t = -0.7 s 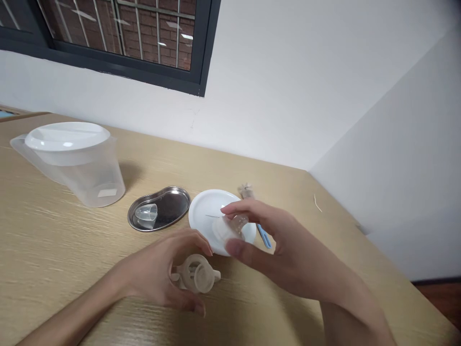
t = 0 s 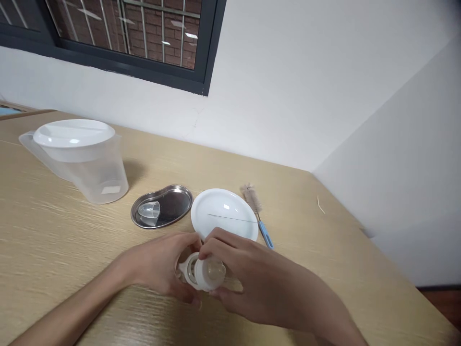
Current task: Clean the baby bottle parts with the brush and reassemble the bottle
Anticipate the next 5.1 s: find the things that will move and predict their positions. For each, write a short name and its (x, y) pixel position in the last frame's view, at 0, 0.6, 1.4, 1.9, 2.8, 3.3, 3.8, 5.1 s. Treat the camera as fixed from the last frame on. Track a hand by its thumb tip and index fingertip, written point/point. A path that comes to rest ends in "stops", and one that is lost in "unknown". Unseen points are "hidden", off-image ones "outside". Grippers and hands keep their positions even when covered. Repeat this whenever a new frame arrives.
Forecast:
white screw collar with clear nipple: (210, 272) (204, 266) (201, 270) (200, 272) (190, 280) (201, 269) (191, 277) hidden
clear baby bottle with white handles: (195, 273) (193, 275) (193, 278) (191, 280) (185, 281) (182, 281) (182, 286) (183, 345)
right hand: (219, 288)/(204, 270) (213, 282)/(194, 266) (211, 281)/(195, 276) (212, 281)/(193, 279) (203, 276)/(201, 283) (198, 301)/(190, 267) (222, 279)/(190, 292) unknown

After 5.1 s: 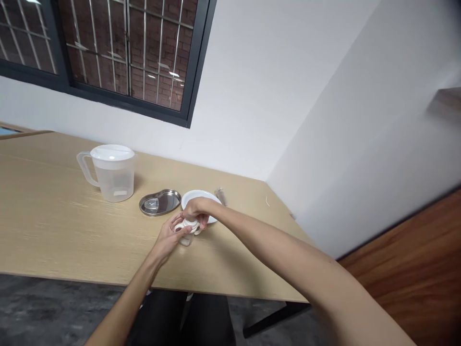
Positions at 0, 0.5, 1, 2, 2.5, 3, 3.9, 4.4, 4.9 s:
white screw collar with clear nipple: hidden (191, 219) (191, 218) (190, 220) (192, 219) (192, 219) (203, 214) stops
left hand: (193, 225)/(190, 212) (191, 225)/(189, 214) (190, 225)/(191, 216) (186, 229)/(185, 218) (187, 229)/(183, 216) (187, 230)/(186, 218) (200, 232)/(193, 214) (200, 236)/(185, 213) (200, 228)/(187, 212)

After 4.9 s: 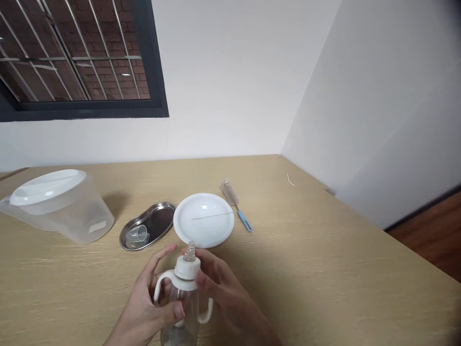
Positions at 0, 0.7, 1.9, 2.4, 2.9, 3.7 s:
white screw collar with clear nipple: (188, 264) (183, 266) (156, 252) stops
clear baby bottle with white handles: (181, 312) (182, 312) (161, 267) (161, 267) (161, 267) (158, 270)
clear plastic bottle cap: (137, 235) (137, 235) (137, 235) (136, 230) (141, 231) (157, 248)
left hand: (188, 301)/(175, 247) (190, 307)/(167, 250) (121, 243)/(125, 226) (139, 234)/(142, 219) (122, 247)/(115, 214) (155, 270)/(147, 223)
right hand: (196, 277)/(180, 260) (203, 259)/(188, 254) unknown

